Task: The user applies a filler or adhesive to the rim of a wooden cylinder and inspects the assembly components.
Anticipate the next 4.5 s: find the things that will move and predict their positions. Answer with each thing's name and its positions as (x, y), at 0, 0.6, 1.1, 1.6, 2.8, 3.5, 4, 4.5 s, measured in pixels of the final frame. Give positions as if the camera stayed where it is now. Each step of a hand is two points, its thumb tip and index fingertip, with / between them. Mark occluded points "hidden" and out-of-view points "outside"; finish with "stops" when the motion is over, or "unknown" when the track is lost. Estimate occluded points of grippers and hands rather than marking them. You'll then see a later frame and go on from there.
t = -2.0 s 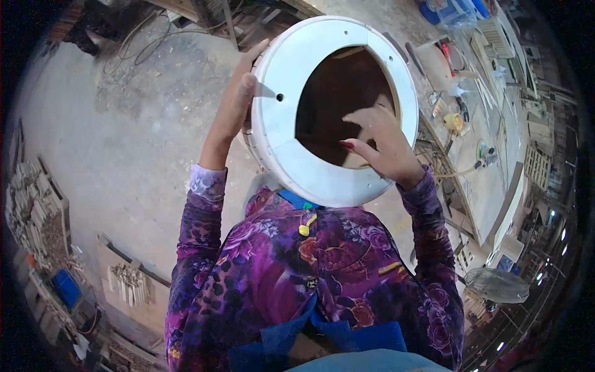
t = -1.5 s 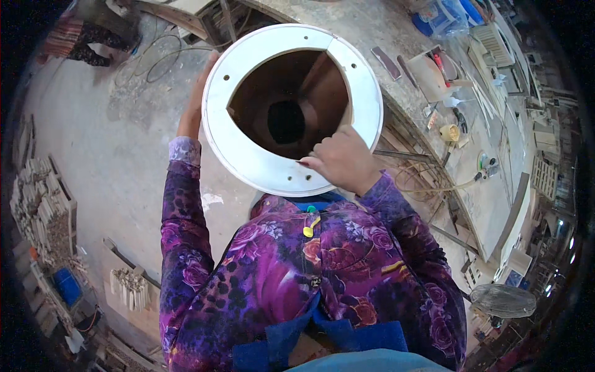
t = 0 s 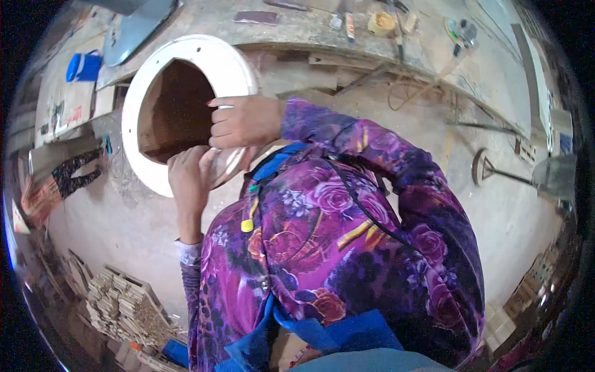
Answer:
slatted wooden cylinder with white rim: (193, 115) (180, 124) (178, 128) (183, 126) (184, 130) (180, 132) (180, 129) (186, 120)
left hand: (213, 149)/(206, 151) (222, 146)/(216, 141) (226, 143)/(223, 139) (243, 133)/(233, 132) (245, 137)/(236, 132) (240, 140)/(234, 135) (237, 142)/(232, 135) (233, 140)/(229, 134)
right hand: (246, 165)/(216, 141) (247, 131)/(229, 132) (260, 144)/(227, 131) unknown

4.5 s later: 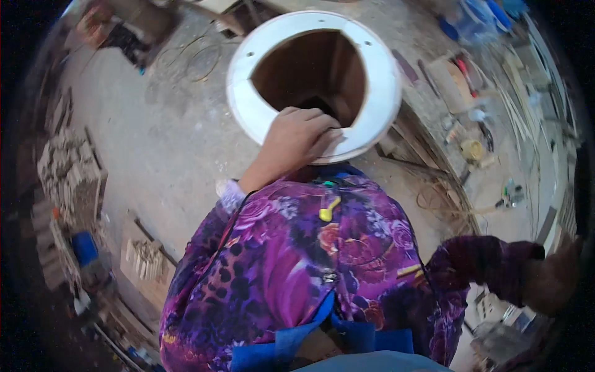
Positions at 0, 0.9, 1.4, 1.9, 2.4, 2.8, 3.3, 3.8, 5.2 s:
slatted wooden cylinder with white rim: (313, 86) (279, 102) (279, 102) (302, 108) (308, 108) stops
left hand: (332, 135)/(331, 127) (180, 134)/(179, 117) (175, 129)/(182, 118) (301, 96)/(304, 87) (314, 105)/(317, 99) (314, 106)/(318, 100) (312, 106)/(314, 99) (310, 106)/(312, 99) (306, 106)/(310, 99)
right hand: (568, 206)/(572, 188) (465, 83)/(464, 82) (462, 75)/(465, 72) (356, 131)/(349, 123) (358, 158)/(350, 125) (357, 161)/(347, 131) (354, 165)/(336, 138) (357, 162)/(344, 127) (360, 160)/(352, 126)

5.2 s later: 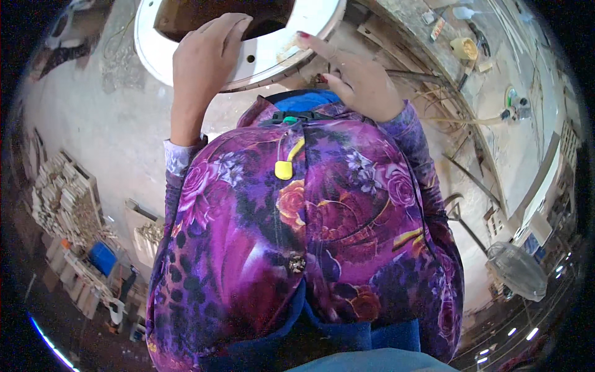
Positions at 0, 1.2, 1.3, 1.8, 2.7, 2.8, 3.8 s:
slatted wooden cylinder with white rim: (245, 33) (230, 27) (228, 27) (221, 30) (230, 29) (224, 33) (220, 32)
left hand: (243, 28)/(247, 19) (288, 101)/(294, 40) (282, 110)/(290, 56) (286, 84)/(293, 32) (283, 109)/(293, 61) (282, 105)/(294, 55) (295, 93)/(297, 29)
right hand: (331, 72)/(307, 34) (283, 57)/outside unknown

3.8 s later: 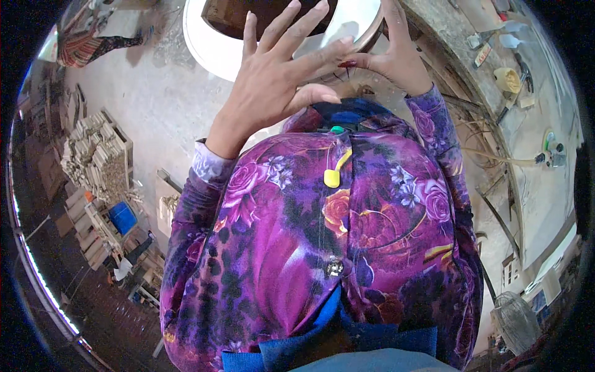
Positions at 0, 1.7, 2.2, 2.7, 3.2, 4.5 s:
slatted wooden cylinder with white rim: (281, 30) (259, 34) (259, 34) (233, 32) (288, 31) (291, 20)
left hand: (345, 102)/(354, 41) outside unknown

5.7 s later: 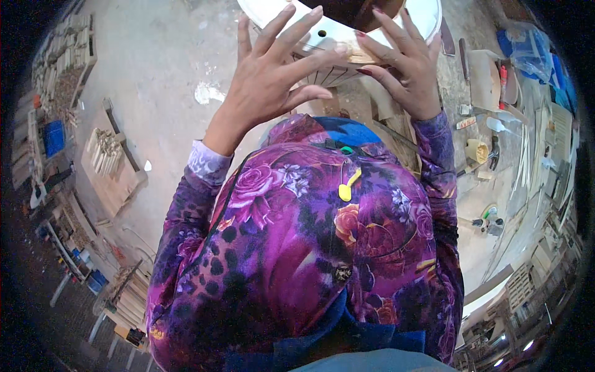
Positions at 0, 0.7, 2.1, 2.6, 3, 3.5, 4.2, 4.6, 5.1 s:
left hand: (324, 98)/(333, 55) (343, 99)/(367, 64) (321, 77)/(352, 47) (343, 89)/(380, 66) (330, 91)/(350, 37) (327, 93)/(361, 47) (320, 96)/(345, 48) (331, 96)/(353, 41) (331, 99)/(356, 48)
right hand: (369, 68)/(361, 45) (364, 66)/(370, 14) (359, 70)/(366, 16) (359, 65)/(371, 16) (357, 68)/(366, 18) (358, 65)/(366, 15) (357, 65)/(368, 15) (347, 65)/(360, 17) (346, 61)/(360, 16)

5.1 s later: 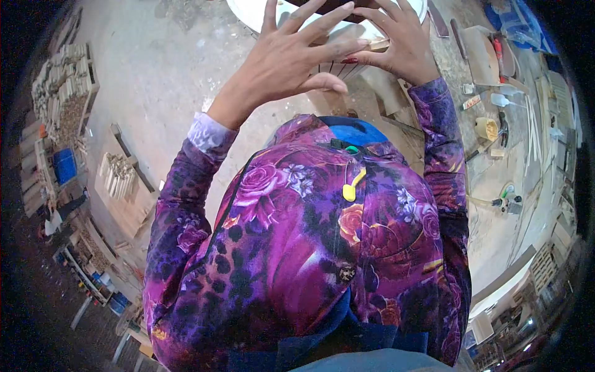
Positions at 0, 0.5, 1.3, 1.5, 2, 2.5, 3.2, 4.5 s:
slatted wooden cylinder with white rim: (330, 23) (332, 23) (327, 26) (328, 24) (328, 21) (322, 19) (310, 22) (313, 16)
left hand: (343, 93)/(359, 41) (332, 93)/(357, 43) (315, 92)/(318, 45) (324, 90)/(321, 40) (341, 82)/(345, 31) (359, 84)/(369, 34) (316, 88)/(326, 47) (315, 72)/(303, 25)
right hand: (351, 56)/(358, 11) (351, 61)/(361, 10) (329, 48)/(332, 19) (337, 44)/(340, 7) (367, 65)/(382, 12) (355, 55)/(376, 2) (348, 57)/(370, 1) (347, 49)/outside

